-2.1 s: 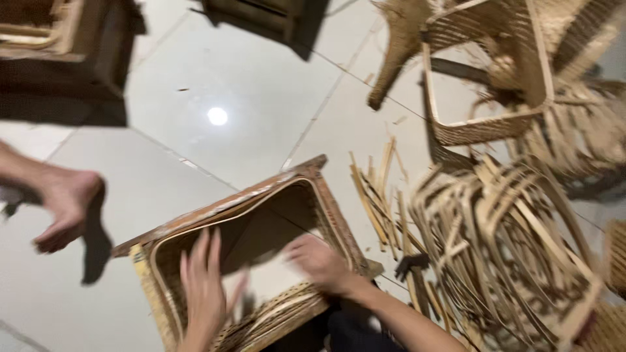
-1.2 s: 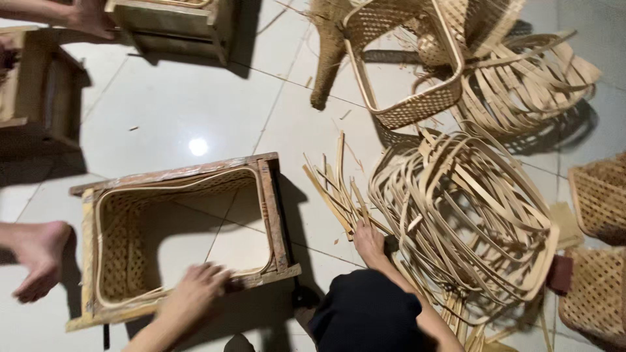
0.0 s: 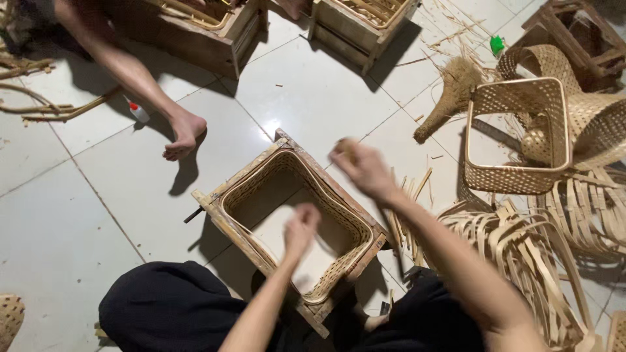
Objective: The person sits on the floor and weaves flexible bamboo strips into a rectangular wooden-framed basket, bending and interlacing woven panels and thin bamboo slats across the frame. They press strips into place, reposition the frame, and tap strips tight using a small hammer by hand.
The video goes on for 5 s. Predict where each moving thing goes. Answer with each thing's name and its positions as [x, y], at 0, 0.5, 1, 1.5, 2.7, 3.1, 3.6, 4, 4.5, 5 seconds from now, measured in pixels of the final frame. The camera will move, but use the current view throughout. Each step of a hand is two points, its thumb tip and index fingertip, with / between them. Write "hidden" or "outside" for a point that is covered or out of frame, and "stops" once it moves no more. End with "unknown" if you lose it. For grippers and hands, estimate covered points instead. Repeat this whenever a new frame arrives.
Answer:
woven basket in wooden frame: [296, 230] [295, 227] [294, 224] [285, 219] [285, 219] [285, 219] [281, 227] [288, 221] stops
long bamboo strip: [389, 225] [257, 226] [264, 226] [300, 138] [267, 154] [322, 195] [331, 167] stops
long bamboo strip: hidden hidden hidden hidden hidden hidden [428, 216] [376, 177] [318, 225] [275, 179]
left hand: [313, 215]/[313, 208] [234, 174]/[248, 179] [236, 178]/[249, 182] [350, 238]/[355, 232] [337, 233]/[340, 234] [331, 229]/[329, 237] [328, 301]/[325, 291] [334, 253]/[320, 224] [341, 257]/[345, 254] [340, 262]/[337, 266]
right hand: [334, 157]/[334, 159] [244, 155]/[249, 173] [248, 159]/[254, 173] [299, 147]/[307, 151] [280, 180]/[276, 174] [362, 174]/[359, 166] [418, 224]/[422, 226] [424, 190]/[418, 187] [281, 185]/[289, 152] [271, 187]/[284, 186]

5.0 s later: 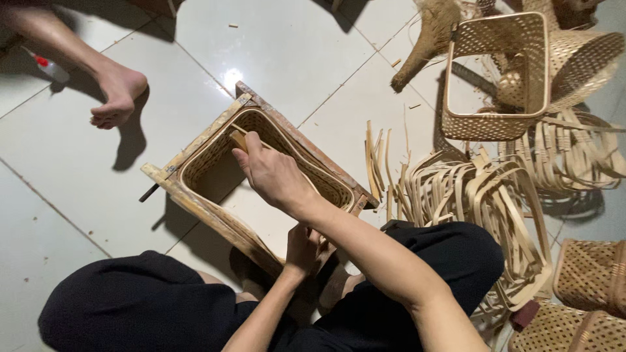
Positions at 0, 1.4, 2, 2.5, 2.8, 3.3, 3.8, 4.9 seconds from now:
woven basket in wooden frame: [262, 186] [269, 183] [277, 137] [269, 145] [265, 174] [262, 178] [266, 182] [272, 176]
small hammer: [398, 228] [398, 228] [398, 228] [398, 228] [398, 228] [394, 263] [398, 258] [375, 197]
long bamboo strip: [241, 142] [278, 161] stops
left hand: [321, 223]/[318, 227] [285, 186]/[289, 172] [238, 202]/[236, 170] [260, 209]/[262, 179] [275, 244]/[273, 212] [277, 248]/[280, 215] [283, 245]/[283, 213] [292, 239]/[293, 207]
right hand: [238, 152]/[253, 149] [276, 272]/[267, 251] [327, 189]/[322, 174] [323, 211]/[329, 209] [348, 212]/[342, 206] [383, 265]/[398, 254] [393, 248]/[403, 244] [371, 211]/[373, 195]

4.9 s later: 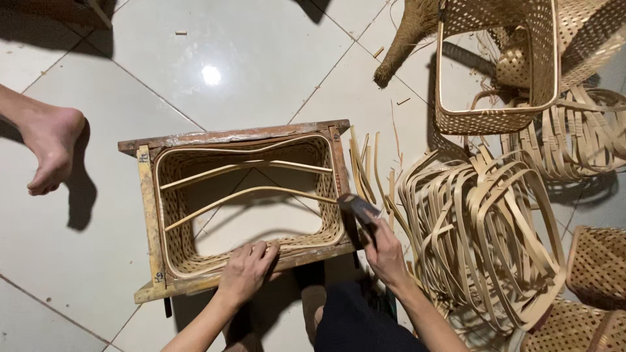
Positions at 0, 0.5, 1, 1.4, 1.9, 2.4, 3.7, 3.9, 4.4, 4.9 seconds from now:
woven basket in wooden frame: [246, 207] [253, 204] [240, 212] [235, 212] [232, 212] [231, 212] [246, 206] [246, 205] [245, 206] [246, 200]
small hammer: [366, 220] [360, 175] [395, 250] [398, 274] [373, 243] [409, 256] hidden hidden hidden hidden
short bamboo strip: hidden hidden hidden hidden hidden hidden [384, 214] [326, 210] [312, 210] [313, 208]
left hand: [278, 274]/[275, 240] [280, 271]/[276, 238] [277, 278]/[272, 244] [271, 283]/[265, 245] [271, 280]/[265, 246] [270, 282]/[264, 250] [284, 274]/[275, 249] [285, 272]/[277, 250] [288, 274]/[277, 252] [267, 149]/[264, 139]
right hand: [364, 233]/[364, 214] [359, 188]/[360, 182] [389, 253]/[401, 237] [387, 276]/[398, 263] [353, 241]/[333, 219] [398, 269]/[402, 251] [408, 163]/[409, 152] [334, 139]/[325, 139] [308, 140]/[302, 149] [293, 142]/[293, 154]

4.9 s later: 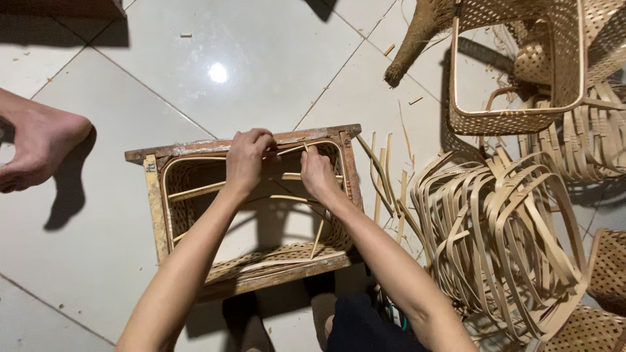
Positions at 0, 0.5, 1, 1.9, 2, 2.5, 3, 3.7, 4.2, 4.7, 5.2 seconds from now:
short bamboo strip: [323, 215] [322, 215] [321, 221] [313, 197] stops
short bamboo strip: hidden hidden hidden [354, 162] [313, 193] [299, 215] [298, 213] [294, 213] [289, 206] stops
left hand: [275, 154]/[272, 144] [276, 151]/[273, 142] [258, 156]/[269, 148] [273, 288]/[264, 262] [274, 286]/[265, 262] [280, 285]/[266, 261] [250, 152]/[253, 136] [248, 147]/[251, 138] [235, 152]/[243, 140] [230, 163]/[234, 154] [255, 281]/[240, 258]
right hand: [302, 146]/[302, 158] [290, 152]/[295, 158] [290, 153]/[296, 156] [357, 88]/[345, 91] [314, 132]/[306, 134] [290, 156]/[286, 163] [279, 161]/[280, 165] [274, 164]/[276, 161] [255, 154]/[256, 126] [342, 121]/[342, 101] [383, 121]/[386, 109]

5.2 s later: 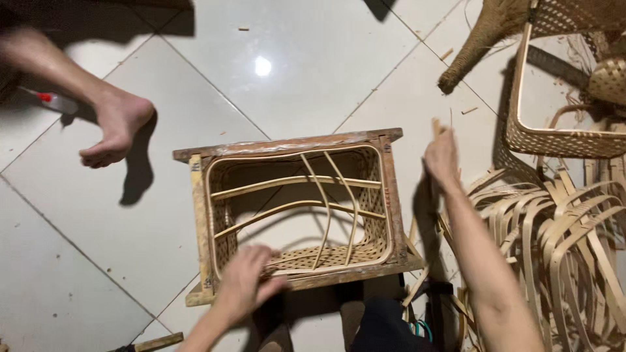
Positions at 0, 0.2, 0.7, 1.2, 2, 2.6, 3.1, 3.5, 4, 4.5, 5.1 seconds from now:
short bamboo strip: [436, 132] [423, 165] [311, 223] [311, 223] [310, 224] [303, 227] [306, 208] stops
short bamboo strip: hidden hidden hidden hidden hidden hidden [431, 173] [430, 156] [276, 219] [284, 215] [278, 217]
left hand: [285, 280]/[273, 255] [288, 294]/[282, 265] [293, 292]/[285, 269] [279, 164]/[275, 147] [272, 150]/[278, 146] [265, 160]/[278, 150] [218, 172]/[228, 161] [242, 162]/[239, 157] [246, 154]/[241, 149] [239, 153]/[242, 149] [237, 155]/[243, 149]
right hand: [434, 132]/[439, 119] [430, 89]/[422, 92] [306, 157]/[302, 159] [295, 164]/[297, 165] [290, 172]/[292, 166] [291, 171]/[290, 163] [429, 161]/[437, 155] [441, 92]/[432, 91] [278, 162]/[272, 160] [266, 166]/[274, 167] [258, 171]/[261, 162]

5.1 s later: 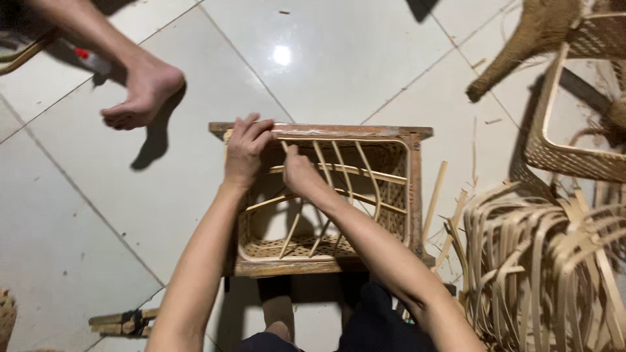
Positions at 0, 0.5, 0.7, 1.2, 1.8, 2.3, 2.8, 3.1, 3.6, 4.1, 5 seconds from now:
woven basket in wooden frame: [323, 198] [301, 214] [308, 207] [323, 192] [329, 187] [325, 194] [320, 199] [319, 203] [312, 204] [315, 199] [325, 191]
small hammer: [450, 300] [450, 300] [450, 330] [448, 260] [269, 138] [326, 144] [388, 154] [436, 166] [449, 208] [419, 286] [269, 264]
left hand: [265, 139]/[272, 134] [232, 165]/[247, 153] [240, 174]/[245, 147] [242, 231]/[228, 203] [247, 229]/[234, 201] [264, 172]/[257, 140] [255, 154]/[285, 130] [255, 157]/[283, 132] [226, 226]/[204, 192] [239, 249]/[223, 219] [199, 226]/[224, 209]
right hand: [284, 158]/[287, 149] [439, 291]/[447, 280] [425, 324]/[442, 321] [423, 272]/[430, 259] [302, 155]/[291, 129] [348, 162]/[343, 137] [392, 173]/[392, 147] [427, 188]/[433, 164] [433, 225]/[440, 203] [431, 305]/[431, 280] [307, 267]/[290, 248]

